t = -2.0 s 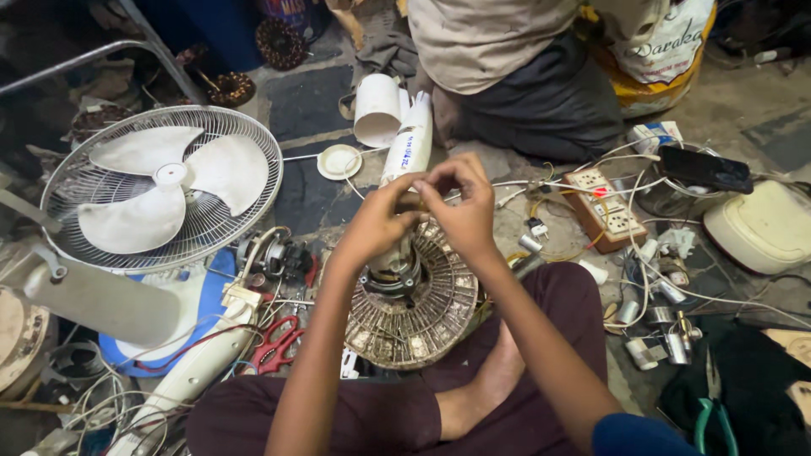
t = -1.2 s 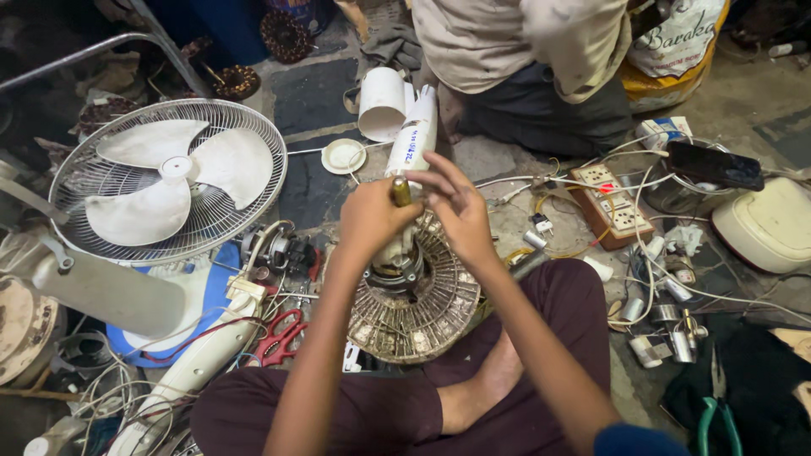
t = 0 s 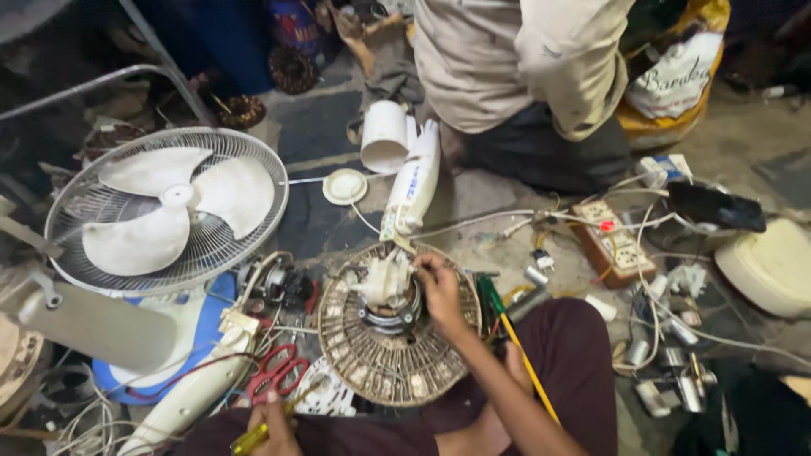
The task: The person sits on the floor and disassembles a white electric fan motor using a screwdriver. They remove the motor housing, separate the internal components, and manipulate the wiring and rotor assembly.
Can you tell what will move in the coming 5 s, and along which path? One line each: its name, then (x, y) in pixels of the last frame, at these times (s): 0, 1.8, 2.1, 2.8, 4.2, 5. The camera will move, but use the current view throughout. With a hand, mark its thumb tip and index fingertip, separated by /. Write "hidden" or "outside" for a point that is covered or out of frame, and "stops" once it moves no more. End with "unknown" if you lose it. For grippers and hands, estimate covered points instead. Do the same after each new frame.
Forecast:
yellow-handled screwdriver: (264, 428) hidden hidden (269, 418) (354, 277) (351, 274)
right hand: (416, 270)/(414, 270) (419, 279)/(413, 270) (422, 281)/(433, 275) (414, 273)/(413, 267) stops

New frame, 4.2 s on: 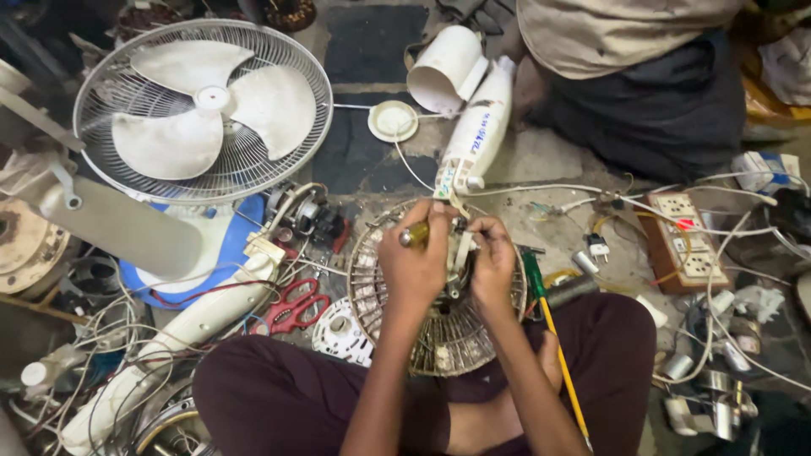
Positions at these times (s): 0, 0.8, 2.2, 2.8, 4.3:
fan motor with white gearbox: (452, 263) (454, 259) (455, 256) (452, 256) (462, 248)

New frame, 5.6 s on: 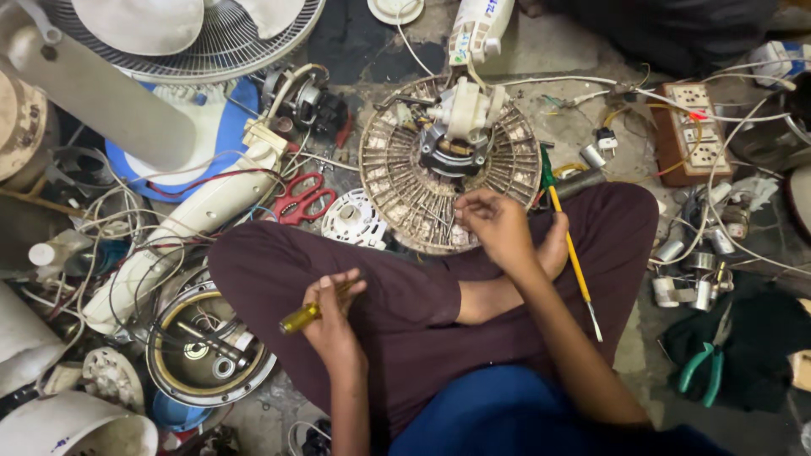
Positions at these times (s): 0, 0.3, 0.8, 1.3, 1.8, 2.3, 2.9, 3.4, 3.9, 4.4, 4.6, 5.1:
yellow-handled screwdriver: (312, 310) (329, 275) (507, 301) (558, 333) (534, 192) (534, 180) (533, 178) (536, 157) (541, 156) (547, 156) (563, 200) (481, 84)
fan motor with white gearbox: (459, 129) (459, 129) (459, 129) (479, 122) (484, 126) (475, 129) stops
left hand: (323, 280)/(338, 278) (335, 268)/(354, 273) (518, 326)/(494, 324) (513, 127)/(449, 103) (514, 170)/(436, 127) (508, 156)/(432, 130) (503, 156)/(436, 133) (500, 159)/(435, 133) (495, 167)/(431, 132) (499, 167)/(430, 131) (505, 160)/(432, 133) (506, 161)/(432, 133)
right hand: (460, 213)/(458, 205) (502, 208)/(495, 202) (494, 295)/(487, 298) (543, 315)/(546, 304) (543, 203)/(536, 186) (541, 188)/(532, 174) (535, 182)/(532, 168) (552, 173)/(543, 149) (546, 159)/(555, 149) (546, 164)/(546, 152) (584, 210)/(577, 196) (488, 150)/(471, 64)

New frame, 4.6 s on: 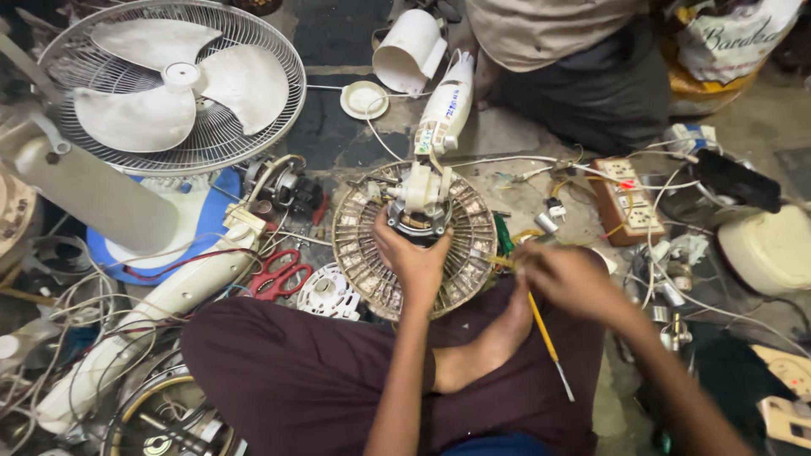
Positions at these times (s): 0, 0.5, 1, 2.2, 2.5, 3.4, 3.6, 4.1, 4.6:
yellow-handled screwdriver: (504, 262) (424, 168) (409, 186) (469, 194) (461, 204) (461, 197) (461, 189) (454, 197) (447, 204)
fan motor with white gearbox: (419, 205) (422, 206) (418, 210) (439, 212) (433, 213) (444, 206) (442, 208) (435, 216) (430, 209)
left hand: (452, 229)/(388, 207) (453, 229)/(388, 207) (453, 226)/(385, 205) (372, 201)/(367, 190) (341, 152)/(383, 159) (422, 167)/(430, 147) (429, 112)/(404, 92) (462, 241)/(399, 209) (456, 246)/(393, 212)
right hand: (522, 270)/(516, 259) (433, 220)/(415, 153) (422, 221)/(420, 181) (458, 217)/(458, 177) (457, 220)/(455, 179) (458, 220)/(454, 178) (460, 218)/(455, 177) (440, 220)/(439, 178) (448, 220)/(425, 182)

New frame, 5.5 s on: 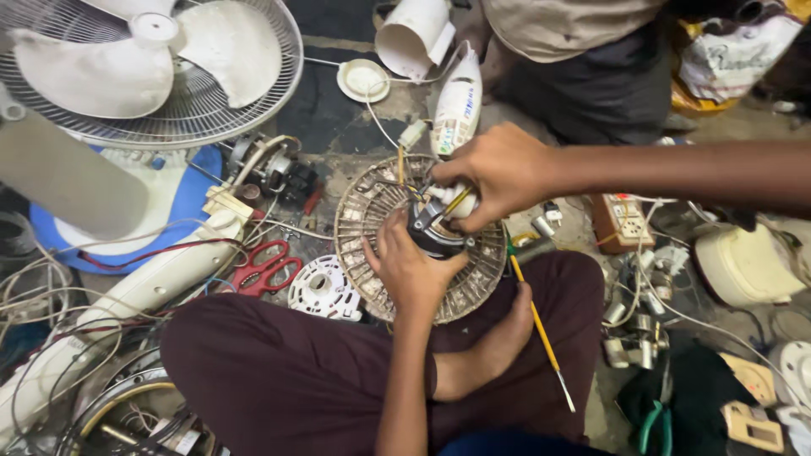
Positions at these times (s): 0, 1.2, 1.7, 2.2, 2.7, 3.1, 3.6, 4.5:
yellow-handled screwdriver: (456, 201) (539, 251) (483, 260) (478, 188) (466, 195) (460, 192) (472, 207) (530, 135)
left hand: (466, 254)/(404, 211) (470, 248)/(403, 210) (472, 244)/(410, 208) (461, 244)/(408, 208) (427, 242)/(403, 204) (408, 190)/(411, 167) (427, 200)/(433, 175) (448, 157)/(449, 165)
right hand: (466, 228)/(457, 188) (548, 266)/(537, 244) (486, 280)/(482, 261) (468, 234)/(466, 157) (461, 234)/(471, 180) (454, 237)/(464, 171) (456, 230)/(465, 175) (500, 158)/(495, 133)

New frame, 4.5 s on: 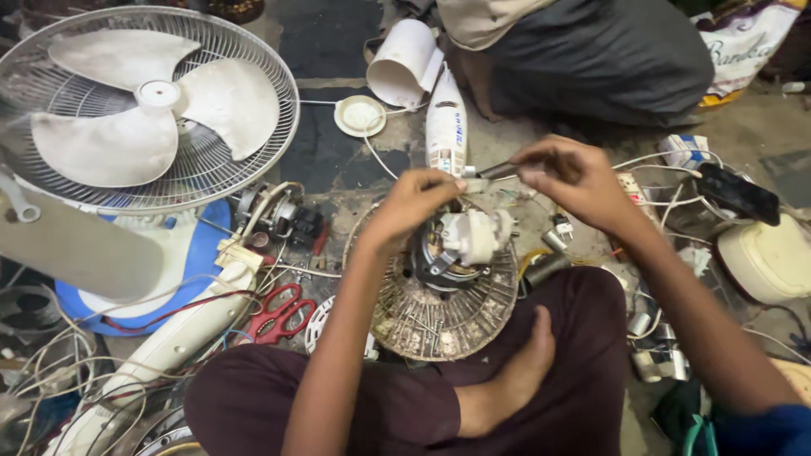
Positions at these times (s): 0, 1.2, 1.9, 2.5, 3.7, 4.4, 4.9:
yellow-handled screwdriver: (545, 161) (458, 147) (465, 143) (472, 171) (473, 228) (506, 220) (498, 209)
fan motor with white gearbox: (459, 248) (458, 245) (458, 245) (458, 245) (447, 237) (469, 240) (455, 232)
left hand: (461, 188)/(463, 193) (432, 194)/(432, 178) (427, 196)/(427, 179) (417, 196)/(415, 181) (414, 221)/(413, 206) (444, 242)/(457, 203) (439, 231)/(452, 185)
right hand: (515, 188)/(508, 161) (444, 170)/(440, 171) (448, 174)/(443, 170) (477, 170)/(466, 163) (447, 255)/(460, 190) (472, 258)/(465, 201) (465, 256)/(454, 192)

